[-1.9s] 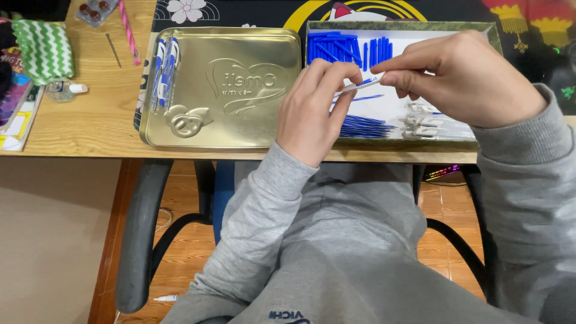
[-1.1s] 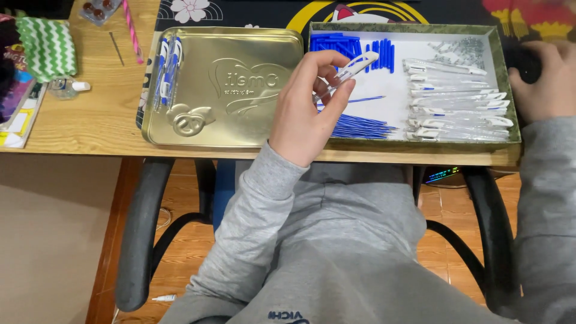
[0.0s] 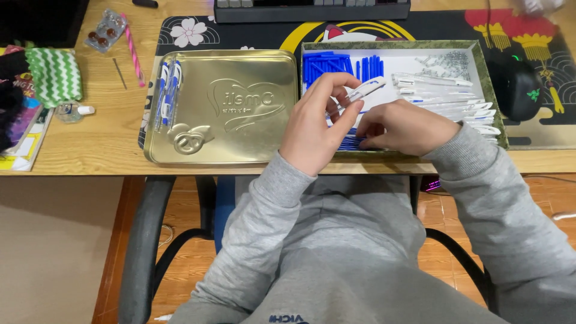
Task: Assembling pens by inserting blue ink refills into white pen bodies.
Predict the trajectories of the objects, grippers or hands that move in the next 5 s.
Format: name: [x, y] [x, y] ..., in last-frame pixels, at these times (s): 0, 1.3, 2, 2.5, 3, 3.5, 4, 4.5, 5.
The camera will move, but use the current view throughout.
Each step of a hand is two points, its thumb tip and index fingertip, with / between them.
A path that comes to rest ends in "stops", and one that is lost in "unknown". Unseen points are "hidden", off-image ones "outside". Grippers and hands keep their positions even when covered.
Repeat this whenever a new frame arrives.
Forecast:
white and clear pen body: [356, 94] [320, 88] [334, 90] [337, 110] [325, 115] [329, 113] [322, 111] stops
thin blue ink refill: hidden [353, 88] [402, 54] [410, 60] [399, 67] [400, 69] [370, 83] hidden hidden
left hand: [358, 102]/[358, 83] [334, 93]/[325, 82] [345, 89]/[357, 58] [362, 101]/[362, 99] [346, 106]/[346, 109] [349, 106]/[349, 109] [341, 103]/[342, 104] [338, 101]/[342, 99] [339, 105]/[343, 105]
right hand: [364, 144]/[360, 138] [377, 97]/[360, 89] [384, 85]/[389, 65] [391, 76]/[392, 63] [383, 79]/[382, 75] [386, 74]/[381, 75] [362, 107]/[356, 84] [343, 89]/[346, 70] [344, 82]/[352, 79]

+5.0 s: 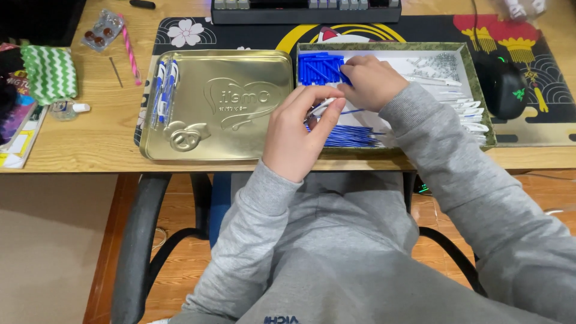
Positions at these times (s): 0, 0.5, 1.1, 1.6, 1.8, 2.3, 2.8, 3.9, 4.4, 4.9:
white and clear pen body: [321, 107] [323, 109] [323, 110] [321, 112] [322, 111] [312, 110] [316, 117] [330, 122] [326, 109] [331, 105]
blue pen plunger tube: hidden hidden hidden hidden [370, 25] [350, 75] [359, 88] [368, 96] [341, 98] [347, 90]
left hand: [338, 102]/[341, 102] [341, 103]/[344, 104] [342, 105]/[345, 105] [340, 104]/[343, 106] [341, 104]/[343, 105] [332, 98]/[331, 96] [340, 98]/[346, 104] [356, 110]/[357, 108] [344, 105]/[339, 102] [348, 107]/[343, 89]
right hand: [341, 83]/[348, 81] [352, 63]/[360, 72] [346, 65]/[357, 61] [358, 51]/[378, 53] [380, 37]/[383, 32] [348, 75]/[353, 65] [359, 87]/[354, 82] [373, 94]/[384, 85] [353, 110]/[335, 96] [368, 106]/[343, 84]

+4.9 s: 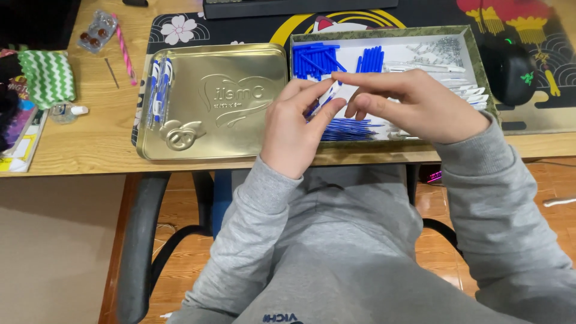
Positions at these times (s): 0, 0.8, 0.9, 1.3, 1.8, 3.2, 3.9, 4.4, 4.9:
white and clear pen body: [323, 99] [363, 110] [357, 98] [341, 96] [338, 93] [257, 59] [245, 96] [238, 90] [244, 90]
blue pen plunger tube: [338, 83] [372, 84] [376, 85] [366, 83] [359, 81] [267, 35] hidden hidden hidden
left hand: [340, 101]/[335, 82] [368, 117]/[373, 94] [356, 106]/[360, 94] [341, 103]/[343, 93] [333, 101]/[336, 92] [266, 61]/[259, 52] [233, 105]/[234, 101] [226, 106]/[225, 92] [227, 111]/[230, 97]
right hand: [360, 100]/[334, 77] [377, 80]/[366, 14] [392, 66]/[379, 8] [382, 67]/[353, 30] [417, 51]/[383, 15] [376, 53]/[373, 21] [346, 74]/[331, 64] [350, 76]/[333, 64] [430, 28]/[394, 25]

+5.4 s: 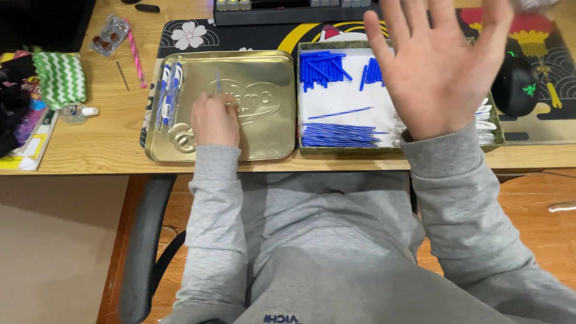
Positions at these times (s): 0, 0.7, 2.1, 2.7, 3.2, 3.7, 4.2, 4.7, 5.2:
white and clear pen body: [219, 87] [181, 79] [180, 94] stops
white and clear pen body: hidden hidden [396, 67] [321, 83] [322, 86] [326, 90] [333, 93] stops
left hand: [231, 107]/[233, 101] [188, 101]/[197, 99] [361, 93]/[361, 71] [323, 99]/[322, 78] [324, 99]/[325, 90] [325, 100]/[324, 113] [330, 103]/[327, 118] [330, 107]/[330, 115] [336, 106]/[336, 86]
right hand: outside [396, 115]/[395, 93] [393, 54]/[386, 45] [363, 100]/[367, 65] [356, 102]/[359, 70] [409, 73]/[419, 68] [425, 63]/[437, 75] [435, 59]/[433, 66] [432, 54]/[436, 54]

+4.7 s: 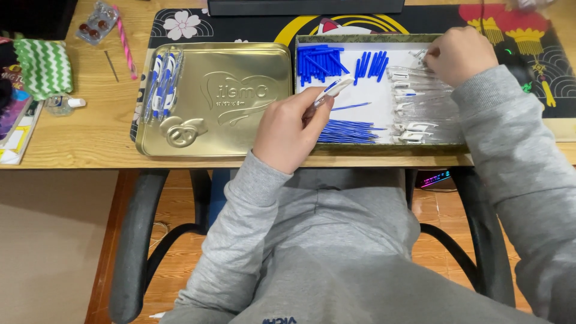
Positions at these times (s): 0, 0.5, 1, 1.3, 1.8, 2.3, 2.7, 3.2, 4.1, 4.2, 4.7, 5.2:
white and clear pen body: [329, 93] [330, 89] [335, 94] [335, 100] [336, 102] [338, 109] [333, 103] [332, 106] [328, 112] [327, 112] [311, 104] [309, 99]
left hand: [329, 101]/[328, 110] [335, 100]/[334, 80] [334, 102]/[345, 83] [334, 107]/[345, 89] [329, 110]/[344, 90] [340, 114]/[351, 96] [336, 111]/[334, 97] [335, 112]/[334, 100] [336, 119]/[335, 109] [333, 119]/[333, 106] [322, 107]/[320, 103] [322, 100]/[317, 103]
right hand: [432, 55]/[430, 62] [430, 49]/[434, 50] [361, 85]/[355, 84] [358, 87]/[354, 84] [354, 96]/[350, 83] [361, 94]/[348, 83] [512, 44]/[524, 36] [489, 69]/[498, 46] [337, 132]/[353, 124] [341, 128]/[354, 123] [353, 104]/[348, 104] [362, 103]/[353, 100]

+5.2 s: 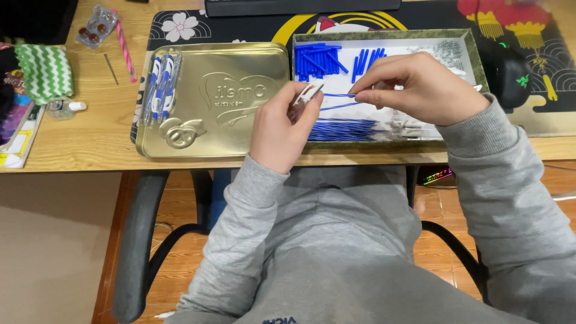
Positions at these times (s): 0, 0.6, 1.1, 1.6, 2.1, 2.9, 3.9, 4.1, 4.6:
white and clear pen body: [306, 96] [324, 110] [316, 108] [314, 106] [300, 107] [302, 76] [341, 71] [343, 82] [322, 80]
thin blue ink refill: [342, 95] [385, 48] [377, 54] [353, 66] hidden hidden hidden hidden hidden
blue pen plunger tube: hidden hidden hidden hidden hidden hidden [393, 47] [394, 50] [366, 60]
left hand: [319, 97]/[314, 101] [336, 112]/[337, 101] [328, 110]/[331, 91] [326, 108]/[323, 100] [312, 104]/[309, 96] [315, 74]/[312, 67] [360, 66]/[367, 63] [370, 74]/[369, 74] [344, 70]/[346, 70]
right hand: [359, 99]/[351, 97] [371, 62]/[382, 45] [357, 66]/[368, 60] [332, 87]/[332, 83] [327, 71]/[326, 44] [346, 52]/[350, 61] [399, 45]/[402, 37] [401, 46]/[403, 40] [373, 58]/[365, 54]

